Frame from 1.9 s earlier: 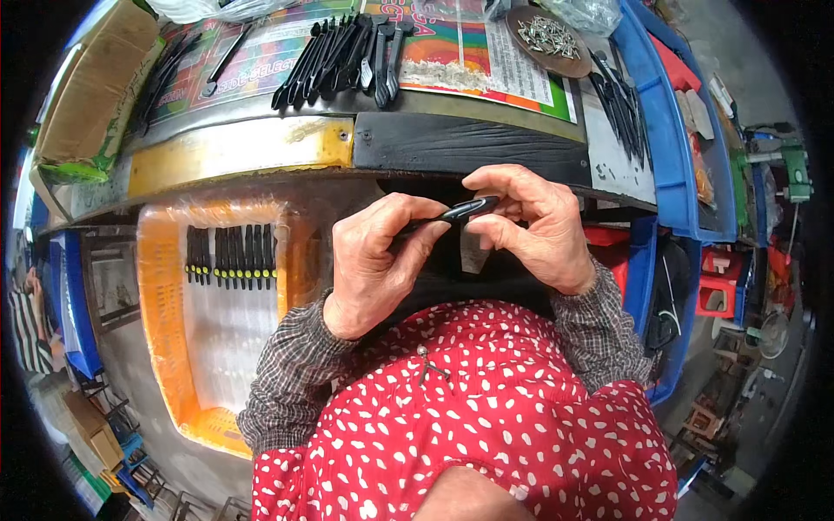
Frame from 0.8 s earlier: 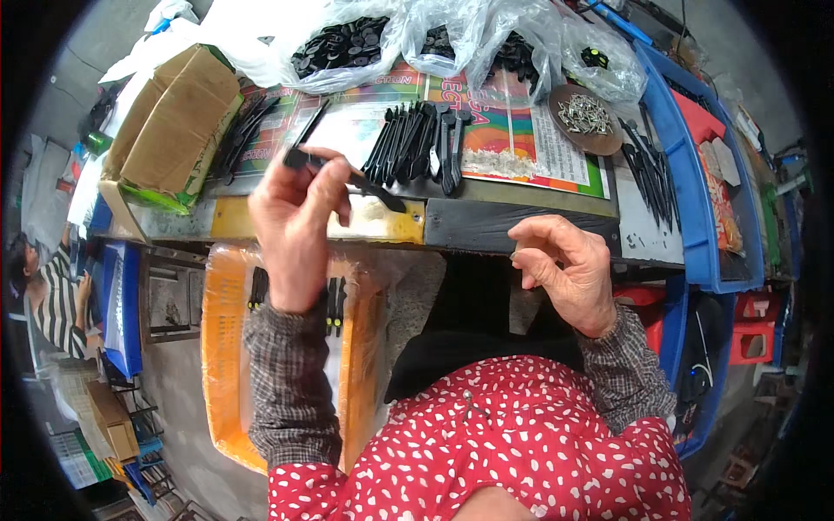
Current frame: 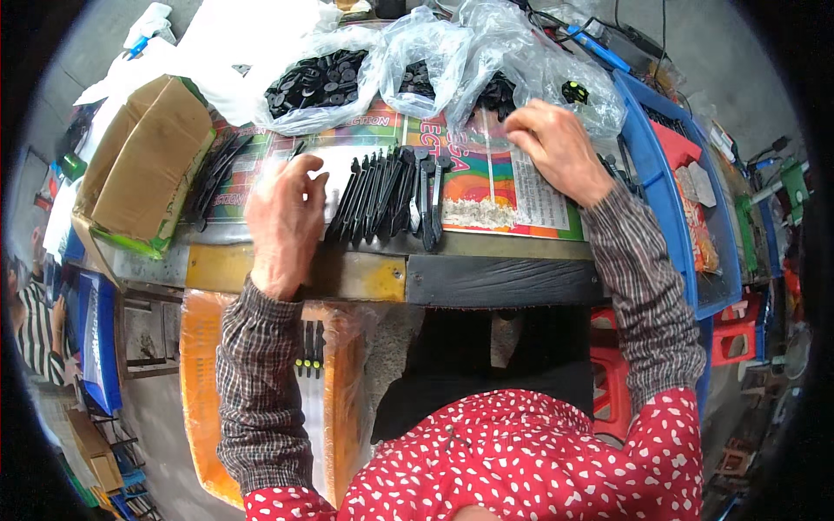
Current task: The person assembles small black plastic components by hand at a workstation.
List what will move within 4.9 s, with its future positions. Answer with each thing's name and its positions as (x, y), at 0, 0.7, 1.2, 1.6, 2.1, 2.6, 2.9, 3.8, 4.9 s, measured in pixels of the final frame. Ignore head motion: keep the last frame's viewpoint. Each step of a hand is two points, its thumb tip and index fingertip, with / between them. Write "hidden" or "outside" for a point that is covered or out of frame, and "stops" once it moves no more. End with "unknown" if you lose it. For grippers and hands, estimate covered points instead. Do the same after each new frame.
long black plastic clip arm: (294, 154) (288, 178) (303, 173) (301, 169) (428, 243) (476, 295) (487, 311) (493, 342) (491, 345)
small black plastic clip lever: hidden hidden (475, 130) (486, 123) (481, 235) (490, 308) (498, 321) (522, 323) (507, 335)
left hand: (316, 179)/(315, 170) (281, 191)/(273, 187) (295, 187)/(289, 177) (291, 186)/(287, 180) (424, 263)/(421, 242) (476, 311)/(470, 287) (479, 320)/(475, 300) (480, 347)/(484, 331) (476, 349)/(484, 337)
right hand: (516, 134)/(517, 128) (489, 123)/(495, 120) (484, 132)/(495, 127) (495, 129)/(489, 118) (500, 250)/(491, 228) (499, 315)/(494, 303) (512, 307)/(496, 323) (531, 329)/(534, 310) (519, 339)/(514, 331)

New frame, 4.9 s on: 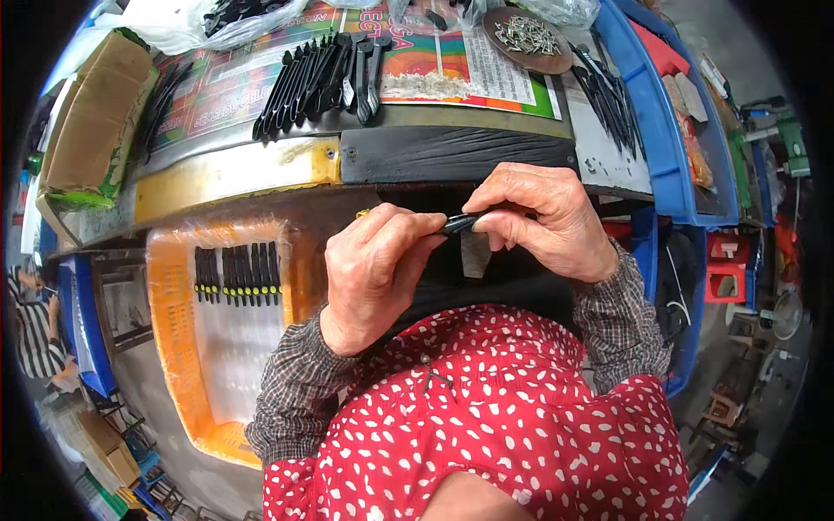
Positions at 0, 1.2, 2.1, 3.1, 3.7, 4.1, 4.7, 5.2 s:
long black plastic clip arm: (446, 228) (446, 235) (428, 236) (375, 67) (366, 79) stops
long black plastic clip arm: hidden hidden hidden hidden hidden hidden (151, 126) (256, 128)
small black plastic clip lever: (435, 20) (435, 20) (435, 20) (435, 20) (434, 20) (441, 21) (443, 57) (479, 123)
right hand: (481, 222)/(474, 212) (472, 236)/(474, 221) (451, 240)/(456, 223) (480, 132)/(480, 117) (438, 22)/(455, 21) (446, 24)/(458, 16) (449, 70)/(447, 49) (480, 140)/(482, 116)

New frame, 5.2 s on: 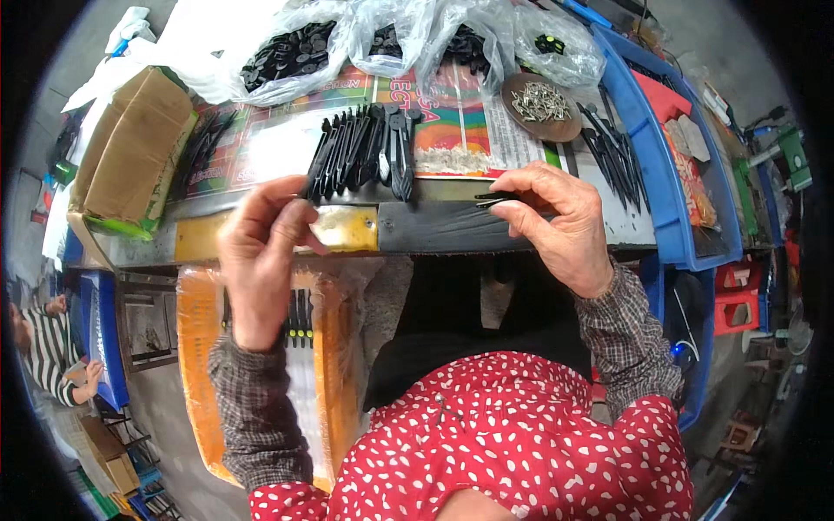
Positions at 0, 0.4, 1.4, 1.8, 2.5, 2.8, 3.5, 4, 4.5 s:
long black plastic clip arm: (302, 195) (453, 243) (476, 269) (473, 280) (479, 287) (477, 290) stops
small black plastic clip lever: (496, 198) (482, 265) (500, 271) (500, 267) (493, 280) (492, 283) stops
left hand: (301, 202)/(304, 185) (456, 259)/(456, 245) (466, 279)/(471, 272) (466, 292)/(465, 282) (464, 298)/(471, 285) stops
right hand: (497, 212)/(499, 191) (484, 275)/(481, 249) (511, 280)/(516, 257) (512, 274)/(514, 255) (505, 280)/(502, 274) (504, 282)/(502, 277) unknown

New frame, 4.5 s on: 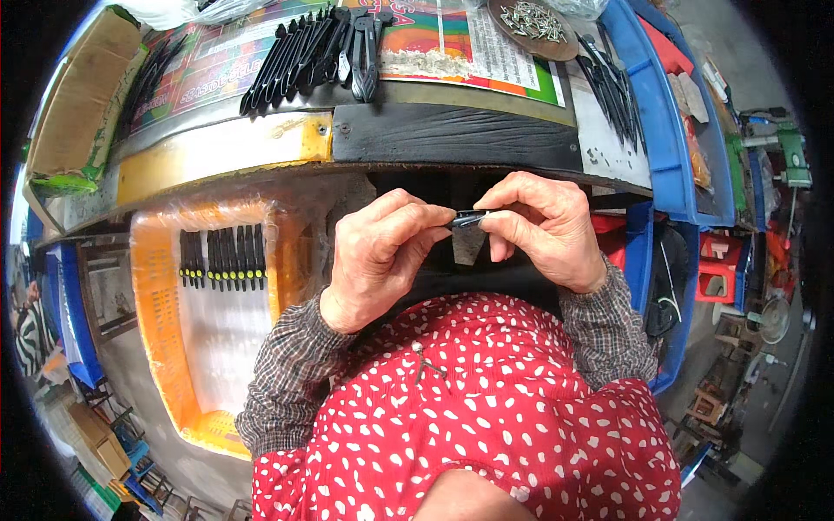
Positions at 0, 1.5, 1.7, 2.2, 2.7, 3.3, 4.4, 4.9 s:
long black plastic clip arm: (452, 223) (451, 224) (453, 222) (450, 223) (447, 228) (445, 227) (406, 200) (206, 78)
left hand: (437, 233)/(446, 216) (433, 233)/(442, 220) (432, 234)/(444, 221) (429, 234)/(442, 218) (432, 239)/(438, 225) (429, 237)/(436, 223) (394, 210)/(396, 187) (220, 57)/(210, 50)
right hand: (486, 221)/(480, 215) (480, 217)/(477, 213) (483, 219)/(477, 212) (480, 213)/(476, 212) (476, 223)/(471, 219) (472, 225)/(468, 223) (451, 216)/(451, 198) (484, 163)/(482, 143)

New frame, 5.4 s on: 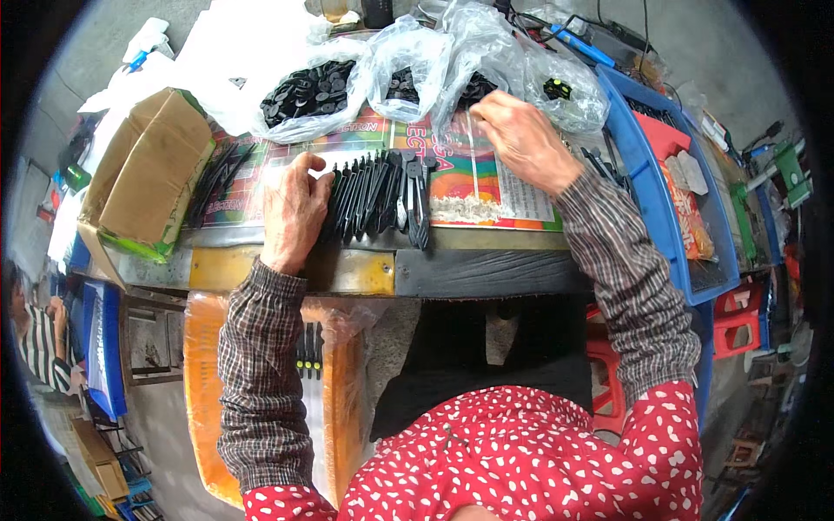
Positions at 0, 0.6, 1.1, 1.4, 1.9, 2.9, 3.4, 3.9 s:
long black plastic clip arm: hidden hidden (234, 159) (235, 162) (262, 172) (476, 290) (478, 310) (486, 330)
small black plastic clip lever: hidden hidden (470, 127) (470, 127) (479, 141) (486, 312) (517, 315) (509, 316)
left hand: (328, 178)/(319, 169) (280, 182)/(278, 178) (233, 169)/(228, 163) (233, 167)/(228, 166) (262, 191)/(262, 189) (478, 308)/(469, 291) (473, 325)/(473, 316) (476, 338)/(481, 326)
right hand: (483, 123)/(480, 116) (473, 109)/(469, 102) (481, 126)/(471, 111) (482, 129)/(478, 119) (493, 149)/(492, 136) (496, 304)/(484, 304) (528, 319)/(525, 304) (521, 321)/(518, 308)

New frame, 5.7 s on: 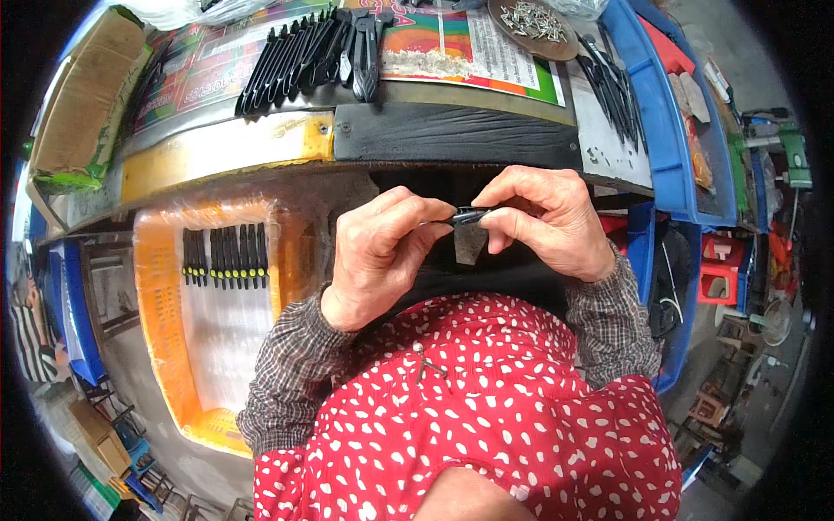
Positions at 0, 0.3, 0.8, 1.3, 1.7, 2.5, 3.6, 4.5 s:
long black plastic clip arm: (455, 219) (456, 220) (454, 216) (450, 215) (453, 222) (447, 221) (249, 56) (257, 80)
left hand: (436, 229)/(446, 212) (436, 229)/(445, 213) (437, 226)/(446, 209) (434, 224)/(440, 207) (435, 231)/(444, 216) (437, 230)/(440, 214) (258, 47)/(248, 24) (152, 107)/(150, 103)
right hand: (488, 218)/(482, 210) (487, 219)/(480, 211) (485, 217)/(476, 209) (477, 214)/(473, 207) (481, 221)/(476, 214) (463, 226)/(462, 210) (486, 81)/(486, 73) outside

